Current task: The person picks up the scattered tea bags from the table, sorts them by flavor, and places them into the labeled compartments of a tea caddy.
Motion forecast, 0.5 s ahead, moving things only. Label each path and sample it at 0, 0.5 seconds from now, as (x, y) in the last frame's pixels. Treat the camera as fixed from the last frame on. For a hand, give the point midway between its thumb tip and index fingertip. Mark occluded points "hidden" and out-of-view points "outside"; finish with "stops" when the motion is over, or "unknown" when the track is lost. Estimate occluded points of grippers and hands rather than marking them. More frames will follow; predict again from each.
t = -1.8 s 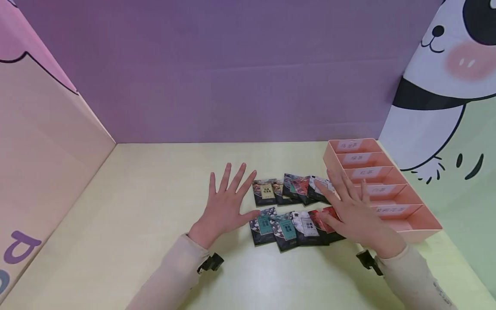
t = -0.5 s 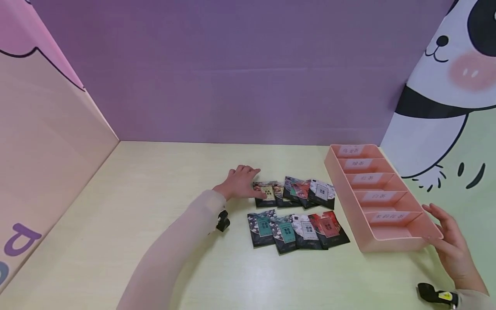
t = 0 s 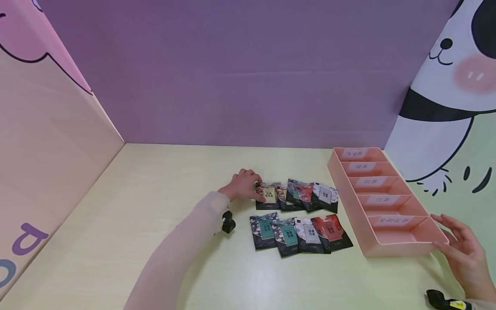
left hand: (257, 190) (249, 183)

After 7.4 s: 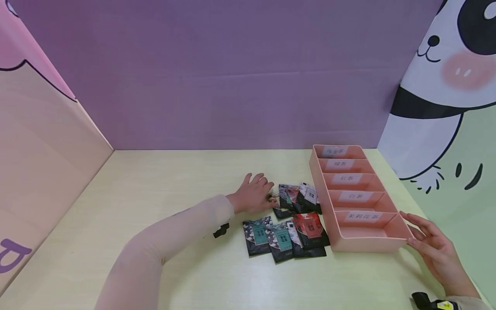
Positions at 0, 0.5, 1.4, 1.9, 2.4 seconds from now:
black tea bag with yellow label: (279, 206) (281, 206) (273, 202) (267, 183) (273, 166)
left hand: (268, 193) (268, 198) (260, 188) (253, 171) (256, 155)

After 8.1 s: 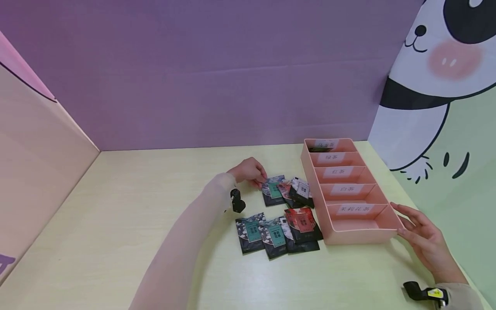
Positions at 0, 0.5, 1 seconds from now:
black tea bag with green label: (274, 191) (267, 180) (266, 164)
left hand: (259, 180) (250, 170) (250, 155)

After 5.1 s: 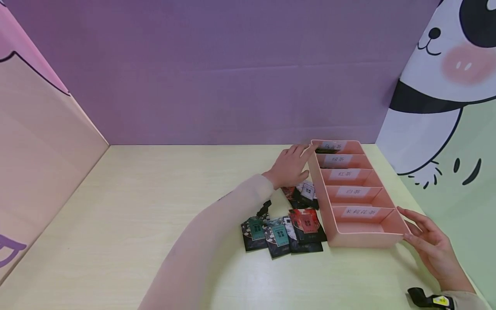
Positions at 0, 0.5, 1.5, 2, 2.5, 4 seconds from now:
black tea bag with red label: (291, 195) (291, 195) (293, 194) (291, 192) (286, 188) (300, 158)
left hand: (305, 157) (288, 162) (279, 192) (278, 182) (271, 179) (280, 149)

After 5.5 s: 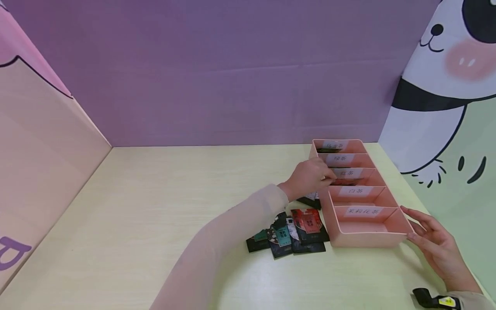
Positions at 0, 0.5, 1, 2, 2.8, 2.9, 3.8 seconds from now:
black tea bag with white label: (310, 201) (310, 201) (310, 201) (310, 201) (308, 193) (308, 193) (298, 186)
left hand: (325, 180) (326, 184) (325, 183) (297, 176) (297, 186) (298, 186) (285, 174)

